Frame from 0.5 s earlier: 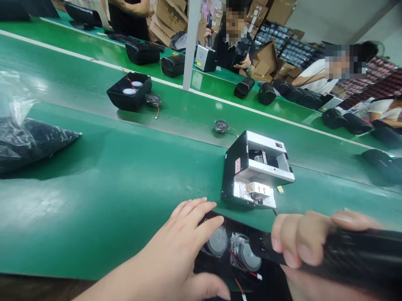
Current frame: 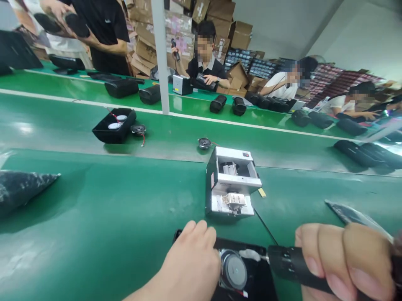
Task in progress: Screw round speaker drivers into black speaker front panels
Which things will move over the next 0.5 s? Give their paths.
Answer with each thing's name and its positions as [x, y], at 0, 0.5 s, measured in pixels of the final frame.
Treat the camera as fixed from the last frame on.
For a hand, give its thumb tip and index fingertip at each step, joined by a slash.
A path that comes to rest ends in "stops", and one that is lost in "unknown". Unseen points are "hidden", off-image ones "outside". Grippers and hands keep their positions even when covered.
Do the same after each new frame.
left hand: [216, 262]/[209, 269] [240, 183]/[239, 183]

